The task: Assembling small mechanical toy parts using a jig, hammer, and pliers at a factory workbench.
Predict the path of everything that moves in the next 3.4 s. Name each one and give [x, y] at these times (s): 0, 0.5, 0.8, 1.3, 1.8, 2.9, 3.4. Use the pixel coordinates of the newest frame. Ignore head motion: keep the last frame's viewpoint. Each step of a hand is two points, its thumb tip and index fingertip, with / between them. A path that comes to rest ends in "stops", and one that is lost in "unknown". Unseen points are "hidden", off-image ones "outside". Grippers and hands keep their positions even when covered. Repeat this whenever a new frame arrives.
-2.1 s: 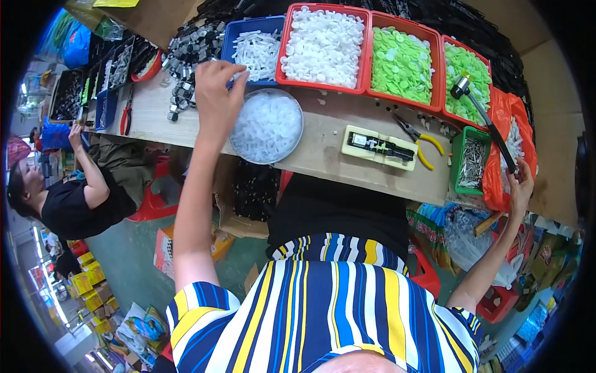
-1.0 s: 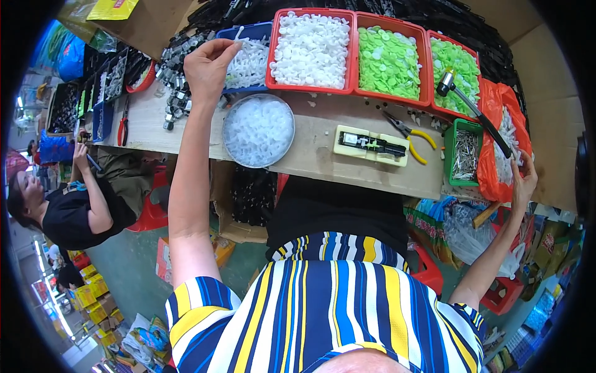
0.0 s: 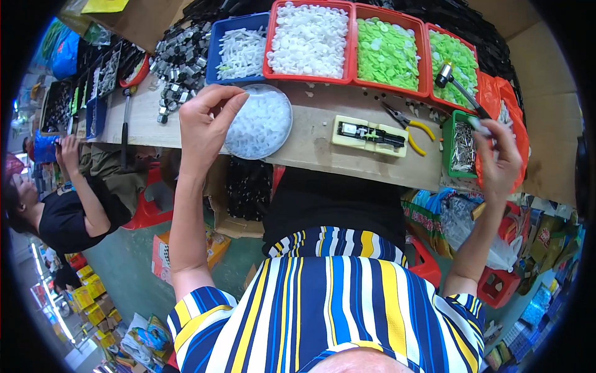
thin white plastic lever: [294, 80] [334, 123] [338, 125] [356, 130] [357, 129] hidden hidden
long white plastic rod with rounded tip: [480, 127] [367, 132] [368, 136] [379, 136] [397, 136] [395, 142] [401, 138]
left hand: [242, 97]/[242, 95] [329, 121]/[329, 115] [330, 116]/[334, 120] [351, 127]/[354, 126] [343, 130]/[347, 121] [368, 142]/[370, 132] [365, 141]/[369, 126]
right hand: [478, 134]/[482, 122] [376, 142]/[374, 128] [374, 145]/[372, 133] [384, 146]/[383, 135] [399, 146]/[397, 133] [400, 157]/[404, 142] [406, 151]/[409, 137]

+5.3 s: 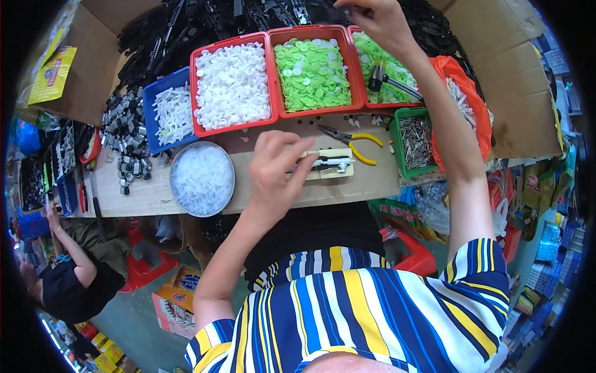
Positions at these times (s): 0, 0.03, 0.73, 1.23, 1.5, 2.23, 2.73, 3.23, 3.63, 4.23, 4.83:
small mallet with black handle: [406, 89] [406, 89] [406, 89] [406, 89] [406, 89] [432, 109] [391, 195] [359, 177] [377, 171] [388, 190] [435, 105]
black plastic casing cover: [352, 11] [348, 18] [334, 146] [312, 160] [312, 160] [318, 157] stops
left hand: [309, 158]/[309, 144] [308, 153]/[305, 134] [304, 152]/[299, 128] [276, 158]/[266, 140] [296, 166]/[292, 151] [306, 172]/[312, 158] [309, 171]/[312, 158] [320, 187]/[322, 170] [311, 187]/[314, 171] [313, 176]/[318, 164] [322, 175]/[328, 161]
right hand: [349, 12]/[342, 9] [349, 22]/[340, 16] [344, 161]/[340, 135] [328, 170]/[324, 153] [324, 170]/[320, 153] [412, 97]/[413, 86] [369, 172]/[365, 151] [342, 167]/[327, 145] [349, 161]/[344, 138] [364, 177]/[360, 157] [419, 92]/[420, 80]

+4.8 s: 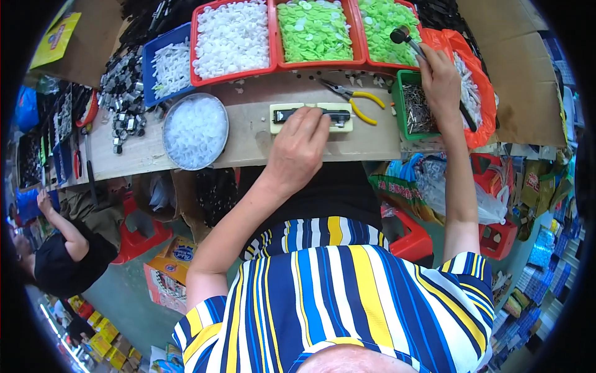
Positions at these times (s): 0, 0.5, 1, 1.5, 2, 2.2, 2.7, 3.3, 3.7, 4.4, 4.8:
yellow-handled pliers: [351, 96] [351, 96] [352, 98] [360, 99] [368, 113] [366, 119] [359, 139] [361, 95] [360, 92] [347, 88] [347, 88]
black plastic casing cover: [313, 116] [311, 115] [299, 84] [314, 111] [318, 109] [320, 117] [306, 167] [271, 142] hidden hidden hidden
black casing half with gears: [313, 118] [309, 116] [297, 85] [314, 111] [320, 109] [324, 117] [309, 165] [270, 143] hidden hidden hidden
left hand: [318, 132]/[324, 117] [324, 129]/[335, 107] [314, 90]/[309, 74] [320, 111]/[316, 101] [325, 117]/[319, 107] [332, 124]/[325, 115] [314, 130]/[320, 163] [238, 101]/[263, 107] [211, 191]/[208, 185] [165, 26]/[159, 24] [151, 17]/[149, 14]
right hand: [420, 58]/[421, 47] [367, 121]/[368, 108] [364, 114]/[364, 107] [370, 113]/[366, 104] [381, 128]/[373, 117] [374, 130]/[371, 124] [368, 149]/[369, 147] [371, 109]/[365, 102] [374, 107]/[369, 89] [359, 113]/[358, 89] [364, 110]/[361, 88]

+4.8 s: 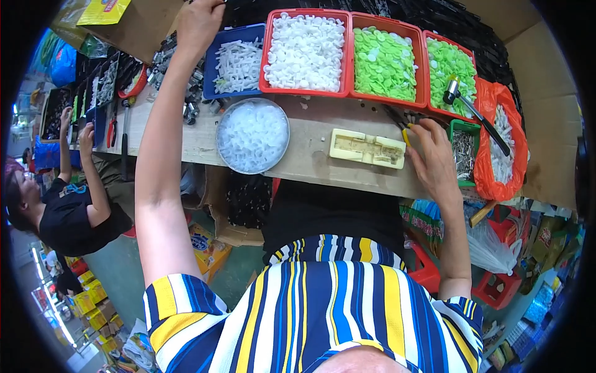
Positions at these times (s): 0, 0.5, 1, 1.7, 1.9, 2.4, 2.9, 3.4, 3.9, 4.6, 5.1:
black plastic casing half: [220, 4] [368, 144] [356, 149] [366, 150] [366, 150] [363, 152] [388, 150] stops
small silver and black block: hidden hidden [182, 111] [181, 111] [174, 112] [217, 114] [349, 142] stops
small white plastic gear: hidden hidden hidden hidden hidden hidden hidden hidden hidden [319, 58] [333, 83]
thin metal axle pin: hidden hidden hidden hidden hidden hidden hidden hidden [470, 151] [436, 141] [377, 111]
left hand: [221, 5]/[218, 1] [342, 135]/[341, 129] [183, 116]/[179, 111] [182, 113]/[178, 103] [180, 111]/[175, 102] [211, 122]/[213, 109] [336, 145]/[345, 137] [335, 146]/[342, 138] [310, 102]/[313, 90] [316, 61]/[314, 59] [321, 82]/[329, 87]
right hand: [414, 149]/[416, 127] [377, 157]/[372, 143] [380, 158]/[374, 152] [374, 156]/[372, 151] [372, 155]/[370, 151] [371, 154]/[373, 148] [441, 158]/[444, 150] [454, 154]/[456, 148] [463, 148]/[467, 147] [440, 143]/[444, 142] [382, 114]/[384, 110]

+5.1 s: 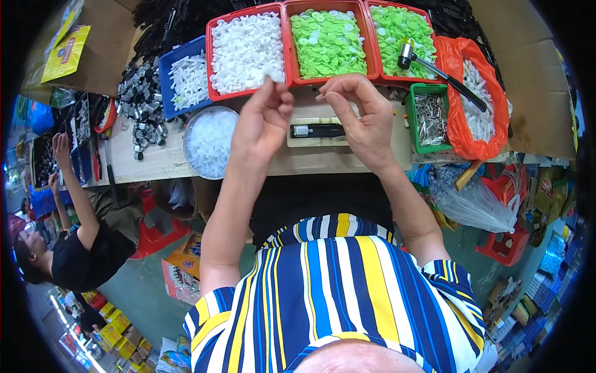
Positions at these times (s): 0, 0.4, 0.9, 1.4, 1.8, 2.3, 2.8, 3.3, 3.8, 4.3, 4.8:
small white plastic gear: [276, 77] [298, 90] [313, 100] [315, 114] [322, 134] [318, 131] [312, 131] [313, 131] [314, 131] [314, 131] hidden
thin metal axle pin: [319, 95] [307, 91] [317, 99] [318, 116] [323, 132] [320, 130] [315, 131] hidden hidden hidden hidden
thin metal axle pin: hidden hidden hidden hidden hidden hidden hidden hidden hidden [422, 109] [349, 84]
left hand: [264, 79]/[274, 82] [281, 88]/[292, 90] [297, 100]/[307, 99] [305, 119]/[308, 115] [326, 145]/[319, 125] [312, 155]/[314, 140] [315, 154]/[317, 137] [315, 151]/[315, 138] [316, 81]/[313, 74] [310, 38]/[308, 35] [336, 75]/[340, 74]
right hand: [325, 97]/[328, 92] [311, 93]/[317, 87] [320, 100]/[326, 92] [324, 119]/[326, 112] [328, 135]/[332, 128] [325, 131]/[327, 125] [326, 129]/[326, 125] [352, 122]/[351, 115] [426, 118]/[427, 113] [423, 114]/[426, 113] [359, 88]/[363, 81]

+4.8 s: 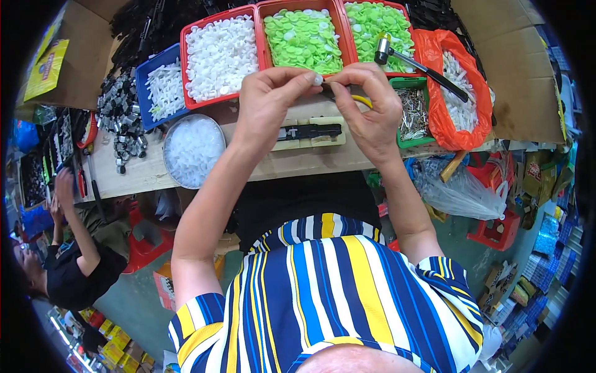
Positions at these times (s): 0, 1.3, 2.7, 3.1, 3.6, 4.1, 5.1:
small translucent white gear: [318, 80] [304, 108] [298, 134] [299, 132] hidden hidden hidden
thin metal axle pin: [326, 83] [307, 111] [299, 134] [299, 130] hidden hidden hidden
thin metal axle pin: hidden hidden hidden hidden hidden [408, 100] [358, 99]
left hand: [312, 75]/[317, 73] [296, 110]/[306, 107] [293, 146]/[292, 137] [292, 147]/[294, 137] [354, 68]/[352, 64] [360, 54]/[354, 52] [345, 106]/[343, 103]
right hand: [336, 86]/[340, 79] [314, 116]/[315, 108] [307, 133]/[306, 126] [329, 131]/[328, 118] [403, 111]/[405, 107] [409, 104]/[411, 102] [359, 103]/[365, 98]

